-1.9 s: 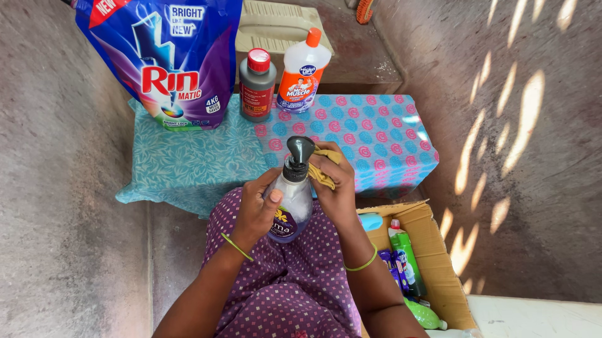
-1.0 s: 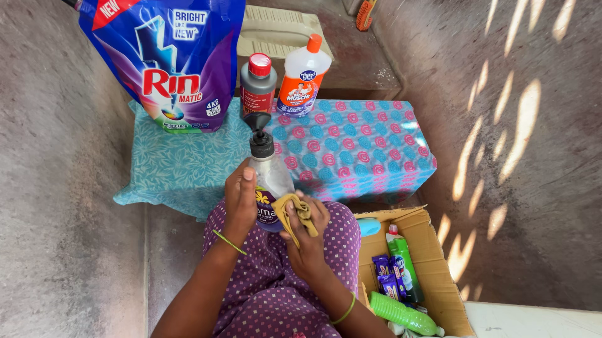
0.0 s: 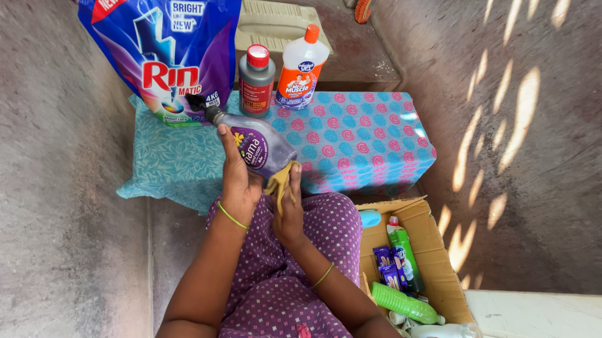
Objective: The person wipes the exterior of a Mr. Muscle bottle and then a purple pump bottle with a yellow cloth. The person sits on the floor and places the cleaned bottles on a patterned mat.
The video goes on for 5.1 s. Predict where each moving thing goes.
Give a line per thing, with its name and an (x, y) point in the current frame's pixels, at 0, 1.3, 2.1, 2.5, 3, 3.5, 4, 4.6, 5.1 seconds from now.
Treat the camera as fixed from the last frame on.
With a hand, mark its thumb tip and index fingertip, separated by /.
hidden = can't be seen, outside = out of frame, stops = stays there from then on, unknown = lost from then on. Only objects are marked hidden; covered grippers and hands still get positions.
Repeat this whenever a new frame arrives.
purple Fiama pump bottle: (252, 142) (295, 173) (299, 176) (302, 180) (296, 173) (300, 177) (295, 176) (300, 173) (307, 190)
yellow cloth: (280, 182) (319, 151) (360, 157) (360, 155) (361, 165) (345, 162) (307, 151) (332, 144) (343, 158)
left hand: (220, 131)/(249, 125) (314, 188)/(286, 150) (316, 198)/(292, 158) (317, 201)/(294, 160) (312, 193)/(289, 156) (317, 196)/(296, 161) (314, 188)/(290, 156) (316, 193)/(290, 155) (319, 207)/(307, 168)
right hand: (283, 188)/(287, 166) (353, 150)/(315, 137) (354, 161)/(344, 141) (349, 158)/(339, 141) (356, 167)/(354, 147) (344, 148)/(356, 136) (310, 171)/(311, 166) (330, 161)/(332, 159) (341, 148)/(359, 133)

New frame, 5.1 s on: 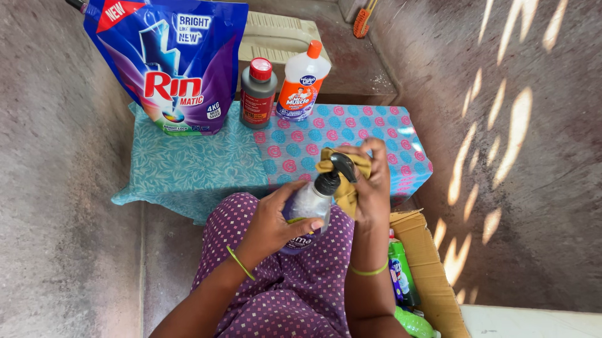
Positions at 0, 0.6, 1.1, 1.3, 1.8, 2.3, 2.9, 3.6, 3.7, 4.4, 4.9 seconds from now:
purple Fiama pump bottle: (309, 207) (316, 232) (312, 232) (302, 214) (292, 201) (288, 189) (255, 159) (251, 161) (262, 163) (288, 192) (283, 186)
yellow cloth: (345, 176) (343, 193) (342, 199) (320, 166) (335, 172) (309, 160) (304, 196) (317, 198) (325, 179) (277, 154) (267, 159)
left hand: (321, 225)/(308, 184) (319, 237)/(331, 207) (313, 233)/(324, 204) (307, 221)/(309, 192) (303, 205)/(296, 177) (305, 203)/(278, 169) (233, 149)/(250, 139) (248, 161)/(237, 143) (274, 171)/(248, 148) (305, 208)/(283, 173) (290, 196)/(256, 174)
right hand: (343, 166)/(361, 151) (351, 168)/(344, 156) (346, 169)/(339, 161) (326, 154)/(333, 137) (331, 162)/(350, 149) (318, 181)/(306, 169) (309, 198)/(318, 184) (320, 196)/(324, 185) (330, 195)/(337, 176) (327, 156)/(287, 151) (308, 176)/(290, 165)

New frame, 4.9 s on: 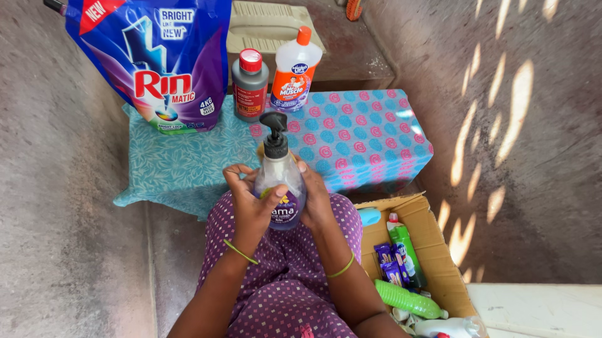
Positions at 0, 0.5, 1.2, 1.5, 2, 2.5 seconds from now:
purple Fiama pump bottle: (279, 178) (274, 160) (260, 157) (266, 160) (270, 163) (274, 161)
yellow cloth: (262, 152) (304, 156) (362, 162) (363, 181) (385, 175) (367, 154)
left hand: (286, 188)/(251, 168) (285, 168)/(271, 147) (256, 154)/(247, 139) (265, 157)/(255, 144) (270, 159)/(260, 146) (275, 159)/(265, 146)
right hand: (304, 167)/(286, 158) (292, 187)/(292, 167) (361, 172)/(368, 156) (371, 175)/(370, 168) (401, 170)/(394, 164) (371, 153)/(374, 153)

